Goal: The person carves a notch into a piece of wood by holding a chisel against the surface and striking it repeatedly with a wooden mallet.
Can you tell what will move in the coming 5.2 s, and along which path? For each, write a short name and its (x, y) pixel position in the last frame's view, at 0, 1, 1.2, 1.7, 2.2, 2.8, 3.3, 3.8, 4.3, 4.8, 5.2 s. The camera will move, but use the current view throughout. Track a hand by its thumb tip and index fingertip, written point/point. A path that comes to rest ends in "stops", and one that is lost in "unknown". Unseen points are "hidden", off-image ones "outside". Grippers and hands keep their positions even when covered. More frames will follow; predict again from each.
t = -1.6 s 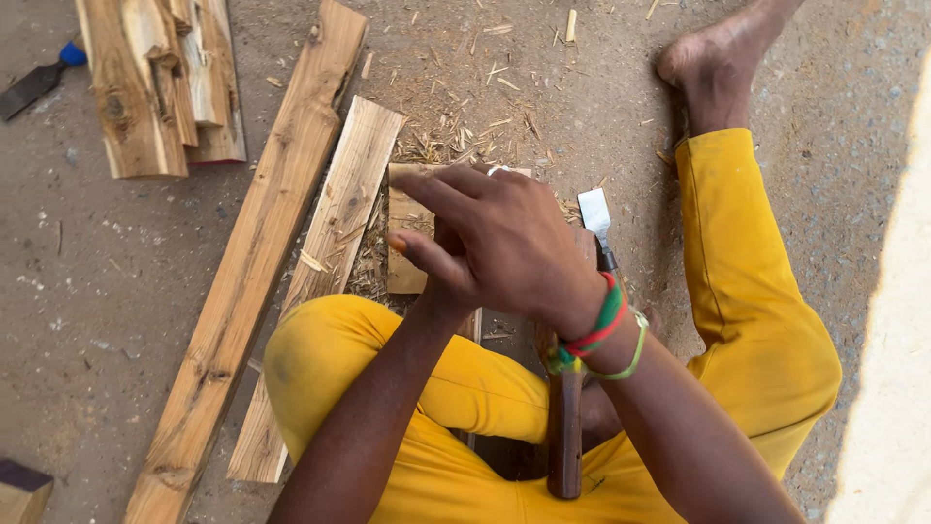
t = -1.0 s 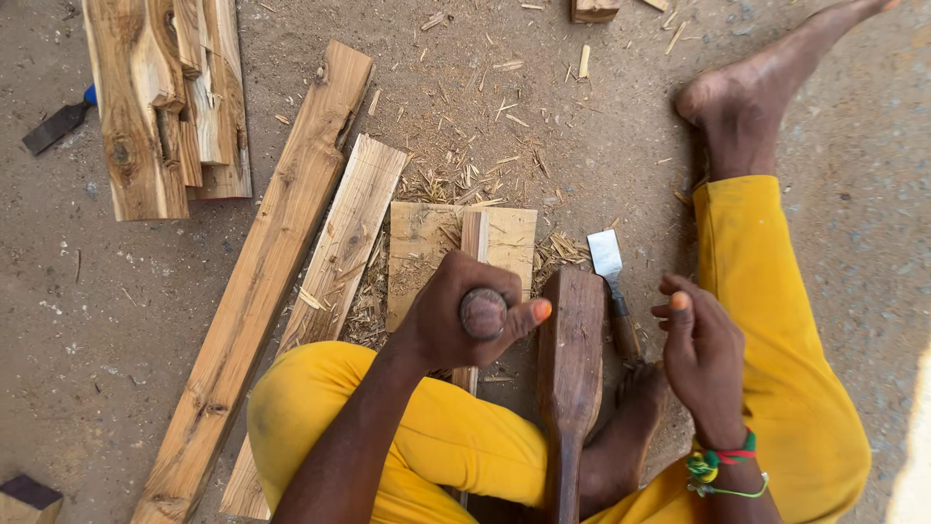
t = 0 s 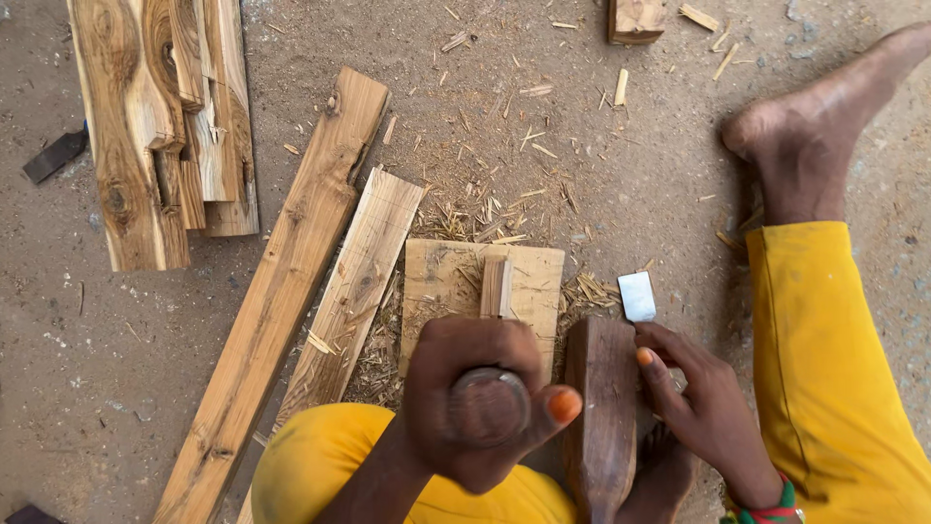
narrow chisel with dark handle: (487, 405) (538, 426) (546, 430) hidden hidden (501, 401) (434, 359) (509, 390) hidden hidden hidden
left hand: (569, 399)/(514, 401) (587, 429)/(616, 371) (580, 448)/(598, 386) (604, 432)/(610, 350) (576, 429)/(579, 398) (578, 400)/(518, 413) (522, 325)/(491, 362) (576, 353)/(532, 389) (638, 461)/(638, 412) (602, 417)/(608, 373) (604, 415)/(609, 378)
right hand: (647, 359)/(646, 328) (436, 442)/(455, 373) (456, 399)/(510, 396) (370, 416)/(452, 428) (443, 481)/(457, 437) (733, 446)/(700, 414) (639, 377)/(634, 363) (667, 396)/(658, 378) (446, 442)/(464, 398) (425, 476)/(478, 437) (468, 438)/(489, 408)

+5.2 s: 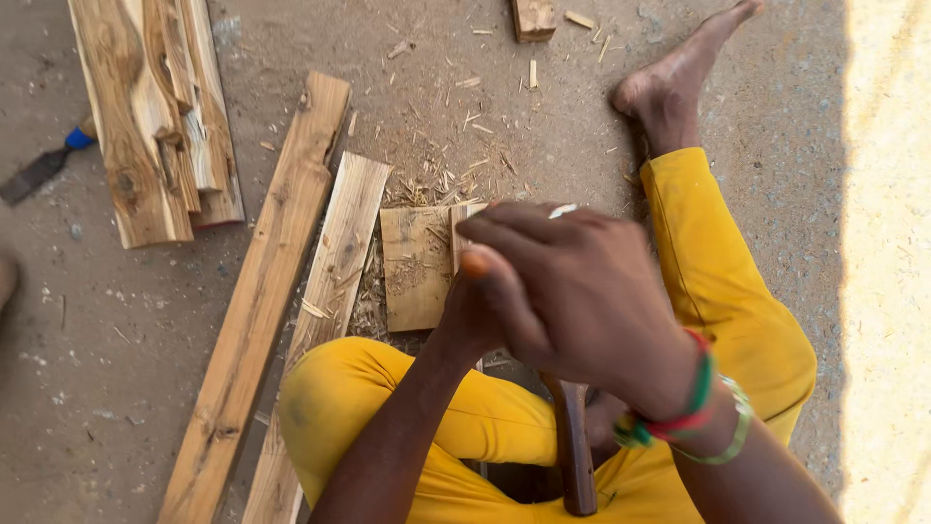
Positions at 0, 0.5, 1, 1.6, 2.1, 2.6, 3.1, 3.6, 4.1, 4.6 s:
narrow chisel with dark handle: hidden (530, 294) (592, 162) (485, 83) (599, 177) (529, 322) (532, 294) (681, 230) (628, 193) (633, 203)
left hand: (563, 268)/(563, 251) (548, 325)/(552, 294) (554, 213)/(517, 246) (526, 188)/(502, 221) (577, 267)/(558, 271) (453, 296)/(512, 277) (519, 221)/(494, 241) (648, 343)/(673, 338) (611, 356)/(599, 334) (613, 347)/(598, 330)
right hand: (464, 259)/(474, 262) (456, 334)/(464, 294) (727, 239)/(690, 234) (589, 272)/(587, 252) (667, 225)/(653, 200) (455, 378)/(463, 321) (628, 290)/(623, 270) (643, 251)/(617, 233) (621, 226)/(626, 203) (585, 252)/(598, 252)

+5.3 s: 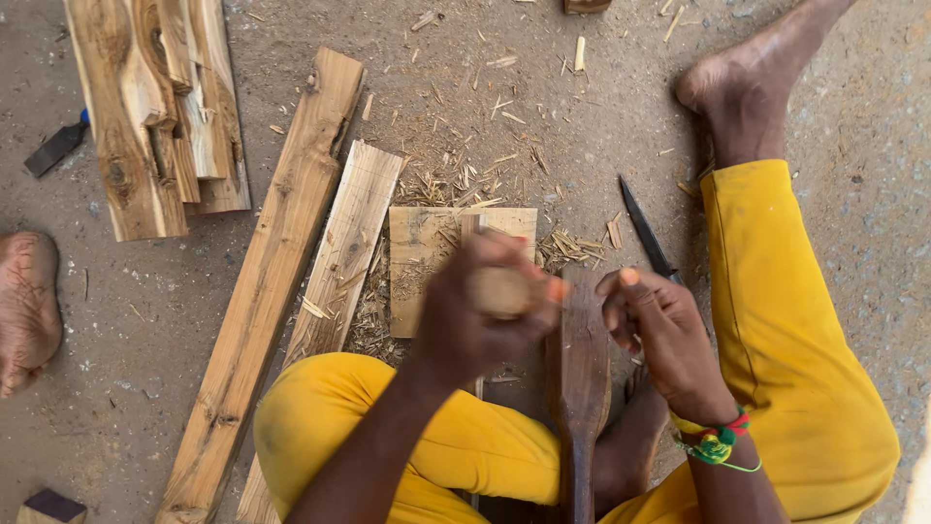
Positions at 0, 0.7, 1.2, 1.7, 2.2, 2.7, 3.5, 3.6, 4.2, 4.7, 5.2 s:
wide flat chisel with light wooden handle: (499, 291) (490, 295) hidden hidden hidden hidden (466, 290) (460, 300) (466, 296) (479, 300) (477, 305)
left hand: (553, 300)/(515, 274) (553, 299)/(509, 305) (546, 311)/(527, 304) (529, 295)/(536, 263) (495, 279)/(536, 233) (485, 278)/(511, 227) (509, 266)/(482, 295) (512, 276)/(485, 305) (525, 269)/(494, 301) (519, 277)/(489, 300) (524, 289)/(486, 311)
right hand: (631, 279)/(607, 311) (617, 274)/(594, 280) (509, 373)/(501, 332) (474, 332)/(455, 254) (410, 317)/(397, 218) (352, 305)/(357, 194) (644, 289)/(635, 277) (656, 270)/(640, 266) (611, 269)/(608, 259) (615, 274)/(611, 262) (627, 292)/(622, 276)

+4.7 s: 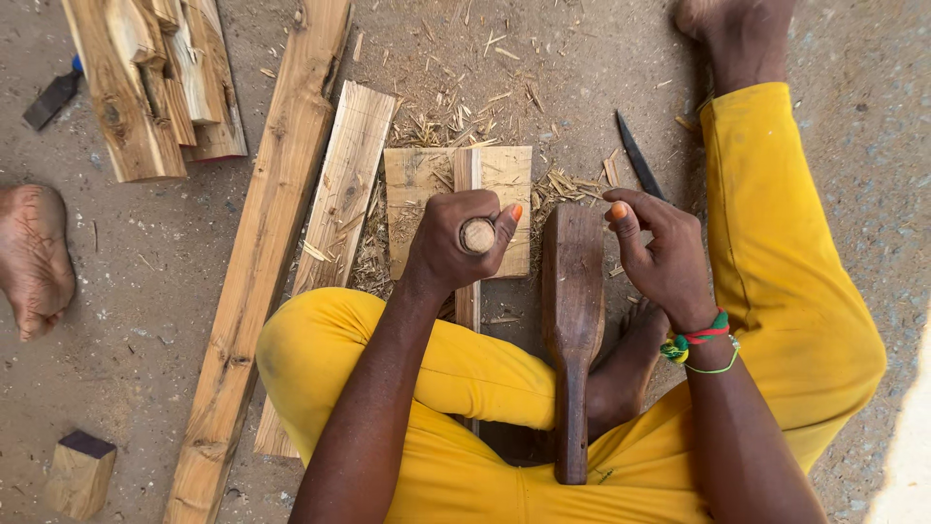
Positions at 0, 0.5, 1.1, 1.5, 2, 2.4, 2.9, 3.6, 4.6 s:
wide flat chisel with light wooden handle: (477, 236) (474, 238) (473, 230) (473, 233) (433, 234) (395, 199) (461, 212) (472, 258) (421, 181)
left hand: (516, 212)/(487, 235) (520, 220)/(483, 243) (508, 218)/(489, 237) (512, 211)/(490, 239) (481, 195)/(468, 230) (427, 168)/(432, 198) (515, 174)/(483, 219) (501, 232)/(479, 250) (483, 139)/(451, 196)
right hand: (613, 206)/(610, 196) (624, 223)/(621, 209) (604, 214)/(605, 200) (601, 219)/(602, 201) (596, 219)/(594, 199) (611, 210)/(604, 198) (630, 201)/(610, 206) (640, 206)/(612, 201) (600, 215)/(586, 210)

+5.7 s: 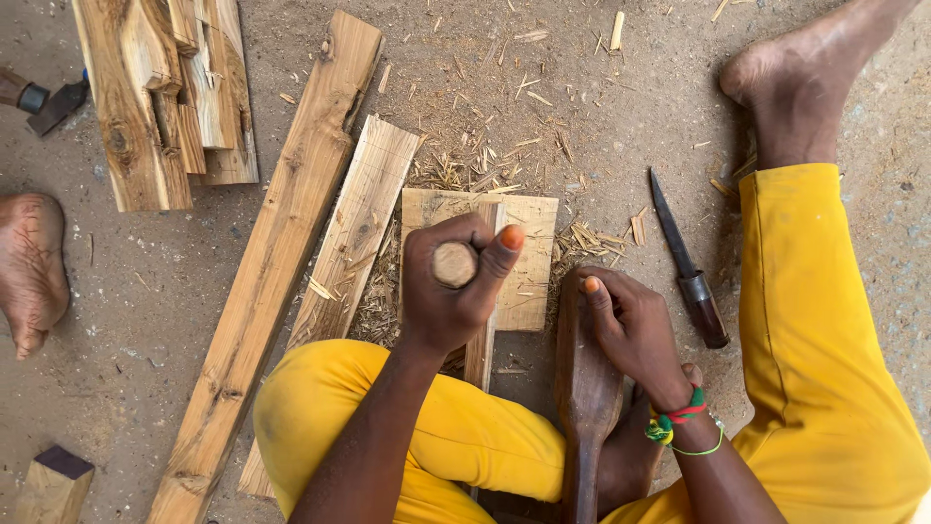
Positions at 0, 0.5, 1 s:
wide flat chisel with light wooden handle: (454, 263) (513, 268) (516, 314)
left hand: (519, 238)/(486, 277) (551, 254)/(531, 270) (542, 297)/(525, 303)

